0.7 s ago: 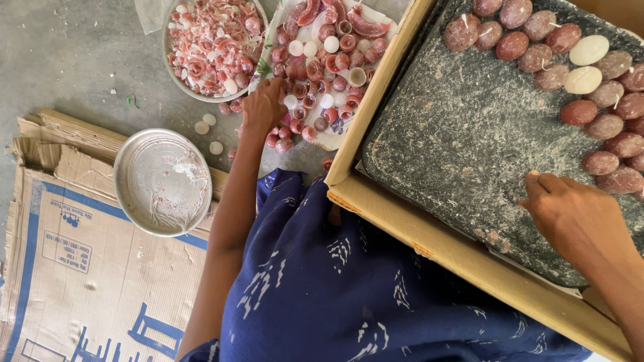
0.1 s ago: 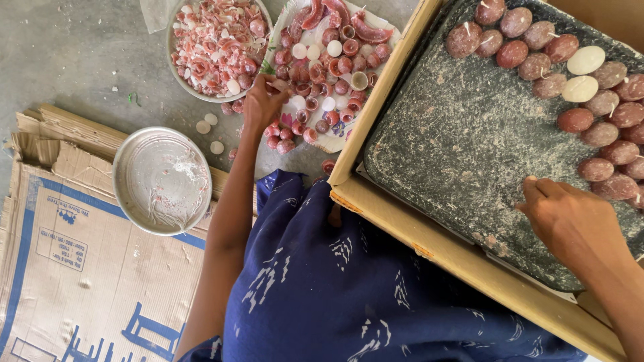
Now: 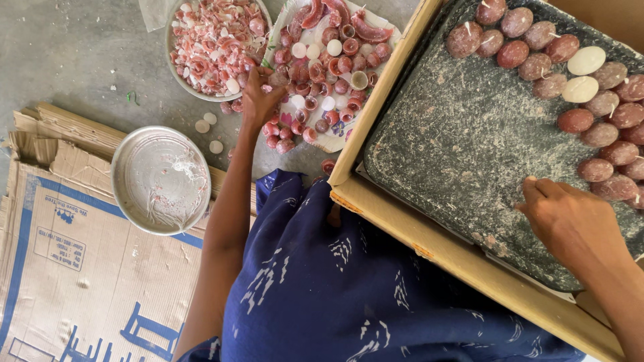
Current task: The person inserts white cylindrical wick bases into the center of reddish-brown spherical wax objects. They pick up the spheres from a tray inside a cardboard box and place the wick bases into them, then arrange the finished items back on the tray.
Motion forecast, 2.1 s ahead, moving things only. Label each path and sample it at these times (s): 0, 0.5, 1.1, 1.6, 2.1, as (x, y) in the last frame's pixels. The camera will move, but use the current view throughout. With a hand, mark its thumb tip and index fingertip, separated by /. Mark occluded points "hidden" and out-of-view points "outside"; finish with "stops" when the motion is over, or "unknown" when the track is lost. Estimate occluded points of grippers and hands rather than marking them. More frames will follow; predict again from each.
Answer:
pink pinecone-shaped wax candle: (277, 79) (288, 51) (407, 45) (510, 128) (483, 142)
small reddish textured wax piece: hidden hidden outside (564, 68) (543, 91)
left hand: (285, 87)/(268, 73) (294, 62)/(279, 35) outside (556, 41)/(562, 81) (548, 102)/(540, 91)
right hand: (519, 211)/(536, 196) (516, 208)/(533, 197) (543, 203)/(539, 194) (536, 199)/(536, 191) (498, 190)/(505, 141)

